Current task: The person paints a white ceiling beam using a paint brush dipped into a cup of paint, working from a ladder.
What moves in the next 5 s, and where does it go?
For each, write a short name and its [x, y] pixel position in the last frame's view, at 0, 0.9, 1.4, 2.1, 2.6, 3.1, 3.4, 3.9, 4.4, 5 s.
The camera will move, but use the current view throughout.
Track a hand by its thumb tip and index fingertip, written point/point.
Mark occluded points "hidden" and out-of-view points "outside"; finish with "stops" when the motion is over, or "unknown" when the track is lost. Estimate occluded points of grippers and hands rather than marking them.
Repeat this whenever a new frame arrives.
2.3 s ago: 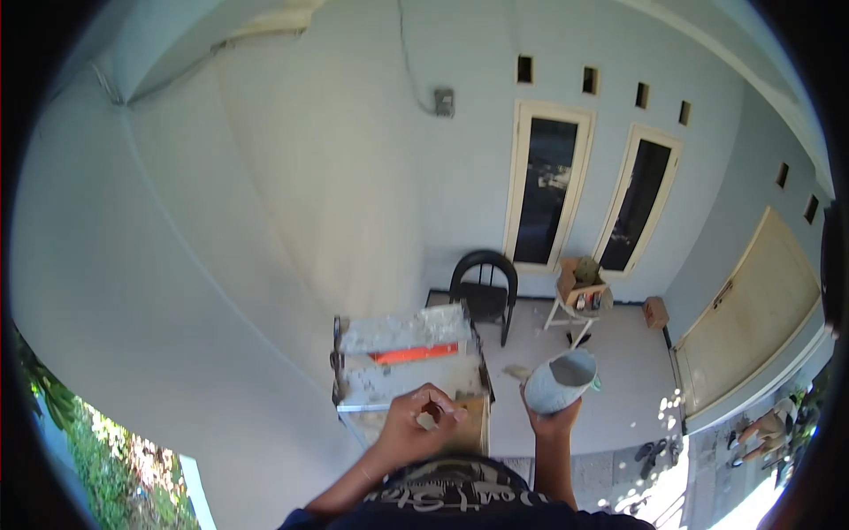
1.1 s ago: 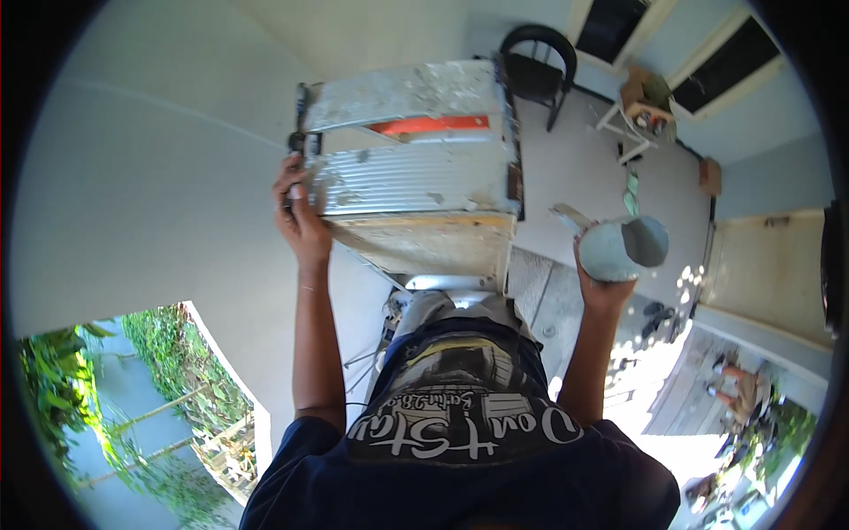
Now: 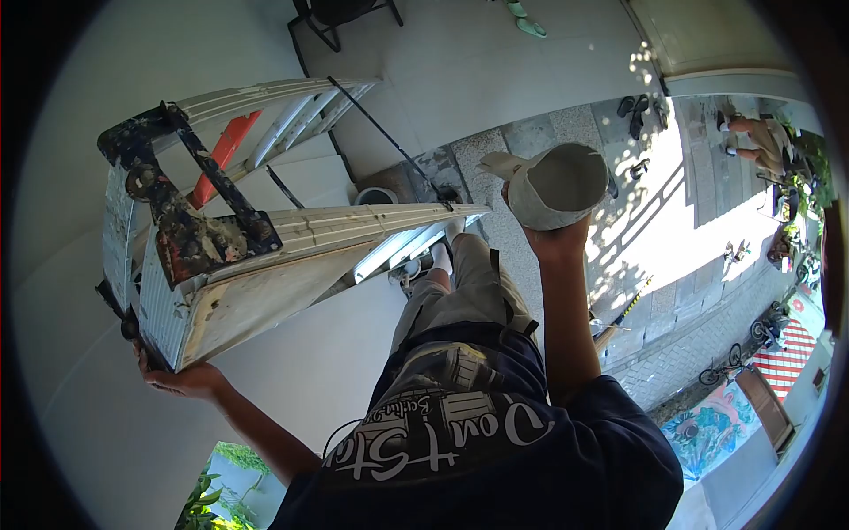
paint-coated plastic cup: [557, 187] [541, 222] [551, 260] [542, 242] [548, 232] [542, 224] [550, 228] [558, 232] [556, 236] [525, 244]
paint brush with orange-tipped handle: [503, 167] [505, 201] [516, 228] [502, 216] [511, 212] [501, 206] [516, 213] [536, 215] [533, 216] [502, 226]
left hand: [146, 380]/[140, 347] [144, 364]/[132, 345] [159, 380]/[145, 349] [157, 380]/[143, 347] [165, 378]/[146, 353] [415, 246]/[396, 223] [406, 210]/[393, 205] [401, 206]/[391, 199] stops
right hand: [578, 178]/[555, 159] [555, 221]/[540, 204] [561, 259]/[546, 241] [557, 239]/[538, 223] [565, 231]/[548, 216] [561, 220]/[544, 208] [568, 224]/[552, 213] [573, 227]/[561, 215] [572, 233]/[561, 221] [536, 243]/[524, 233]

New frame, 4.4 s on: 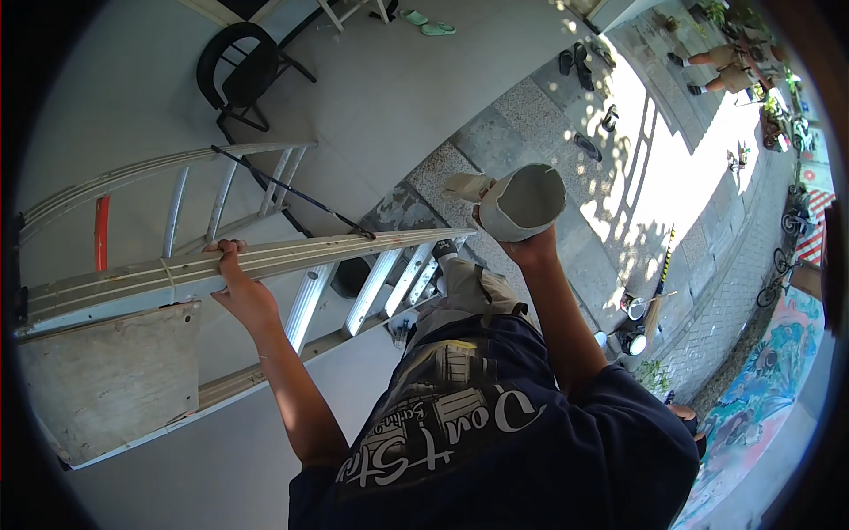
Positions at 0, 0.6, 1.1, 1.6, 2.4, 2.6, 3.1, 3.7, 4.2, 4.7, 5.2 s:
paint-coated plastic cup: [521, 203] [495, 239] [500, 253] [524, 244] [474, 363] [457, 396] [472, 445] outside outside stops
paint brush with orange-tipped handle: [471, 189] [451, 231] [462, 259] [503, 259] [468, 377] [447, 408] [446, 401] [440, 528] outside stops
left hand: [230, 248]/[221, 245] [228, 249]/[222, 238] [213, 246]/[215, 235] [433, 285]/[391, 292] [496, 369]/[470, 384] [475, 400]/[455, 418] [475, 436]/[469, 453] outside outside outside outside
right hand: [542, 187]/[516, 176] [508, 233]/[486, 226] [509, 241]/[488, 244] [530, 230]/[518, 241] [461, 350]/[461, 363] [444, 388]/[446, 394] [435, 394]/[441, 394] [442, 520]/[436, 525] outside outside [426, 524]/outside

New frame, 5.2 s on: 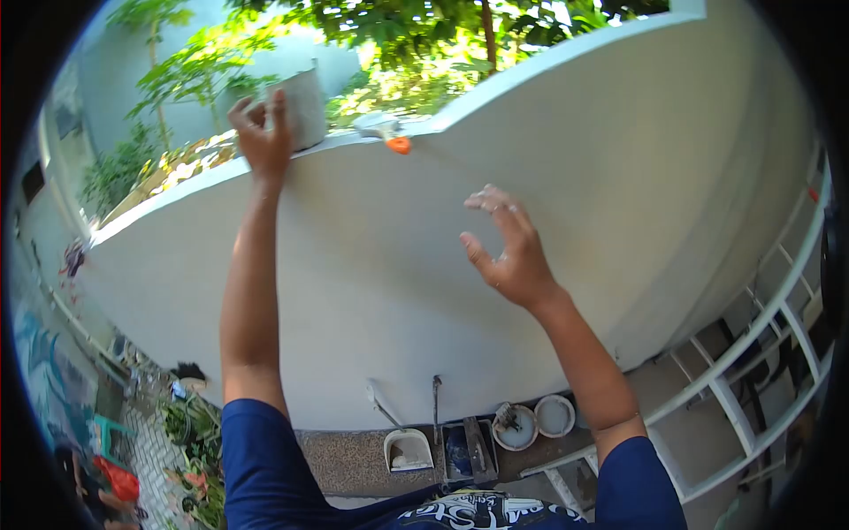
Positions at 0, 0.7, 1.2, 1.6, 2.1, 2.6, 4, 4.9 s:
aluminium folding ladder: [736, 384] [736, 384] [736, 384] [776, 352] [782, 346] [783, 348] [815, 333] hidden
left hand: [282, 94]/[250, 100] [624, 357]/[625, 329] [751, 368]/[744, 337] [751, 347]/[747, 318] [745, 345]/[749, 325] [745, 345]/[751, 325] [740, 345]/[746, 324] [762, 385]/[770, 365]
right hand: [470, 239]/[474, 207] outside/[660, 529] [767, 468]/[770, 467] [783, 417]/[797, 408] [780, 420]/[791, 417] [780, 422]/[792, 416] [770, 442]/[785, 445] unknown

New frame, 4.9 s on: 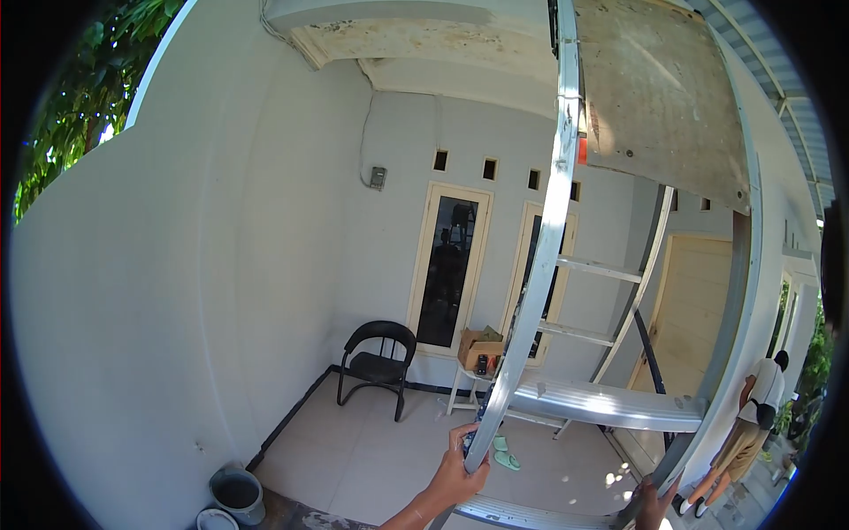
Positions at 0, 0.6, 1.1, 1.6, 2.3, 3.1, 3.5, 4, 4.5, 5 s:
aluminium folding ladder: [610, 338] [616, 341] [602, 337] [560, 334] [549, 337] [536, 373] [531, 382] [528, 386] [542, 403] [505, 447]
left hand: [485, 460]/[475, 431] [490, 472]/[475, 438] [512, 466]/[501, 440] [514, 435]/[503, 414] [508, 425]/[497, 404] [508, 422]/[497, 402] [511, 421]/[500, 403] [508, 422]/[500, 404] [537, 413]/[469, 402] unknown
right hand: [648, 482]/[676, 465] [652, 473]/[674, 455] [652, 455]/[673, 431] [630, 424]/[640, 403] [626, 415]/[636, 396] [627, 411]/[635, 395] [626, 413]/[632, 397] [627, 410]/[634, 394] [628, 421]/[638, 408] [510, 524]/[521, 507]

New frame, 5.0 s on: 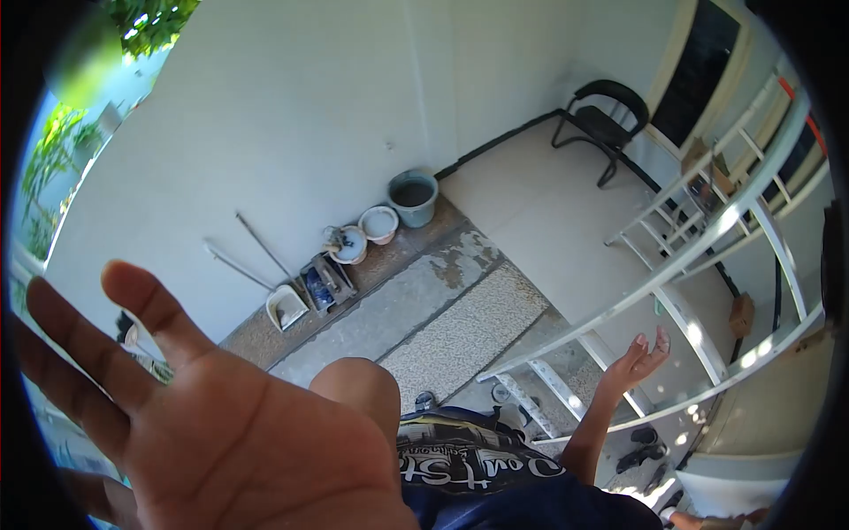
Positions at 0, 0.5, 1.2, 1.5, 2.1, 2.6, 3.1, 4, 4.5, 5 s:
paint-coated plastic cup: hidden [106, 124] [106, 124] [106, 124] [106, 120] [113, 165] [261, 400] outside outside [699, 478]
paint brush with orange-tipped handle: hidden [134, 107] [134, 107] [134, 107] [137, 102] [194, 182] [303, 434] [501, 527] [645, 509] hidden
left hand: outside/[83, 440] [174, 429]/[121, 437] [101, 175]/[82, 194] [91, 139]/[76, 154] [105, 122]/[100, 119] [107, 177]/[113, 157] [242, 423]/[261, 384] outside [791, 345]/[798, 321] [793, 303]/[779, 285]
right hand: [643, 336]/[659, 329] [433, 245]/[448, 227] [198, 138]/[205, 122] [137, 127]/[149, 107] [127, 106]/[130, 105] [190, 191]/[190, 190] [309, 448]/[312, 427] outside outside/[642, 528] [709, 485]/[712, 467]

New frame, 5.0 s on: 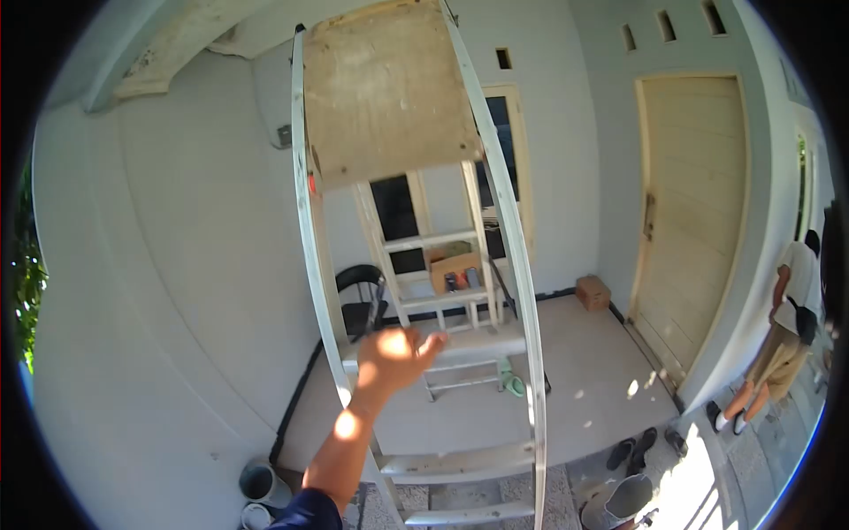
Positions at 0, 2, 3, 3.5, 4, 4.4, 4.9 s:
paint-coated plastic cup: [620, 505] [605, 170] [568, 164] [544, 80] [519, 22] outside outside
left hand: [442, 338]/[411, 352] [434, 352]/[424, 345] [311, 14]/[313, 29] unknown
right hand: [640, 495]/[625, 481] [608, 157]/[591, 158] [568, 156]/[555, 159] unknown

